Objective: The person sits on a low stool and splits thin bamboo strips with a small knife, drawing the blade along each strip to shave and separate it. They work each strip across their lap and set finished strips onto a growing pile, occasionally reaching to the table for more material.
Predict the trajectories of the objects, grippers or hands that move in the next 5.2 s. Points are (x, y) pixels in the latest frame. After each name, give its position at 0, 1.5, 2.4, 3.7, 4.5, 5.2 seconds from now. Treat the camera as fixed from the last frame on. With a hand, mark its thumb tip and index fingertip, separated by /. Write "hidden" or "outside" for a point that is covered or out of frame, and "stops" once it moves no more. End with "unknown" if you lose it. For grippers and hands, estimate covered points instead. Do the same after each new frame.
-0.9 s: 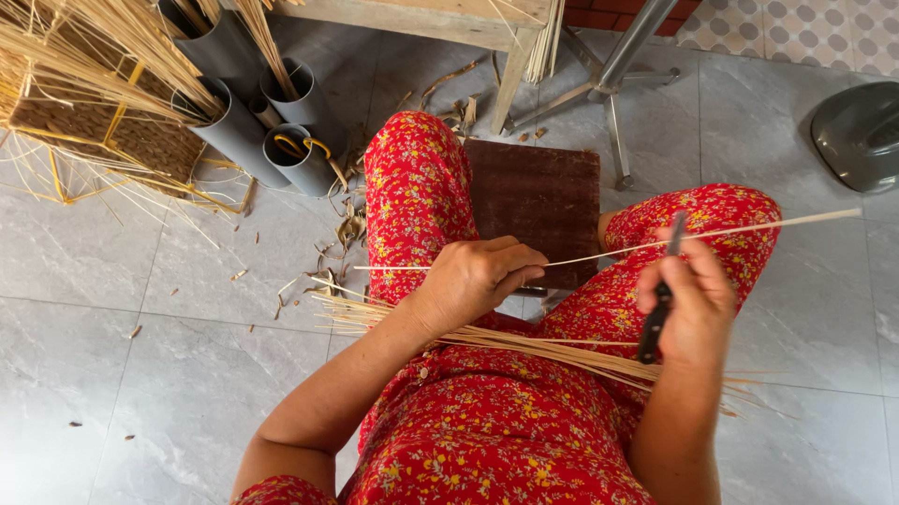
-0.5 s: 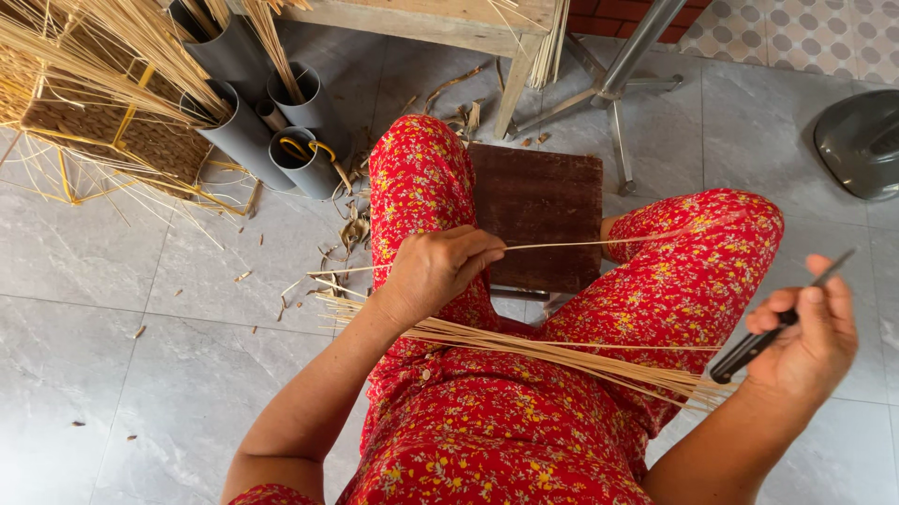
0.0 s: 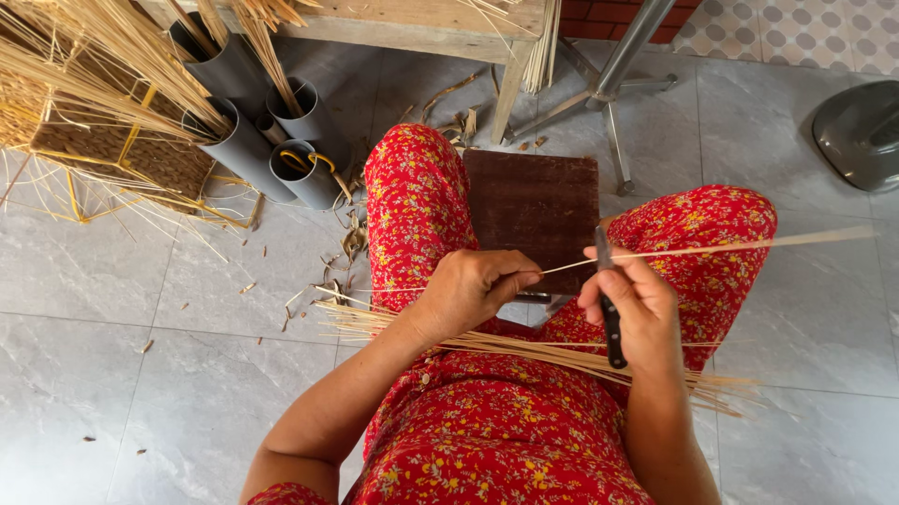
small black-handled knife: (608, 297) (715, 296) (655, 282) (688, 267) (720, 320) (709, 354)
thin bamboo strip: (597, 260) (525, 262) outside outside hidden hidden
left hand: (534, 282)/(536, 273) (482, 269)/(483, 265) (425, 26)/(434, 26) (551, 374)/(554, 365) (526, 319)/(539, 311) (542, 302)/(542, 298)
right hand: (605, 272)/(592, 252) (730, 266)/(716, 256) (657, 256)/(637, 246) (697, 241)/(681, 224) (734, 292)/(714, 274) (709, 328)/(686, 307)

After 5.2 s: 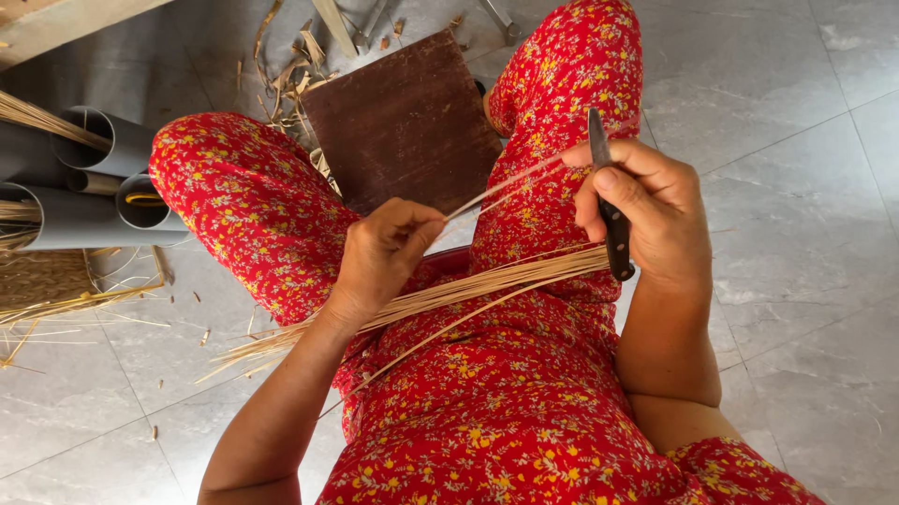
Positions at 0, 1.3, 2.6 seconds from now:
small black-handled knife: (608, 199) (676, 148) (743, 131)
thin bamboo strip: (485, 195) (480, 161) (463, 124)
left hand: (436, 224)/(436, 219) (373, 246)/(370, 246) (367, 231)/(363, 227)
right hand: (597, 172)/(569, 160) (679, 105)/(672, 74) (747, 90)/(800, 28)

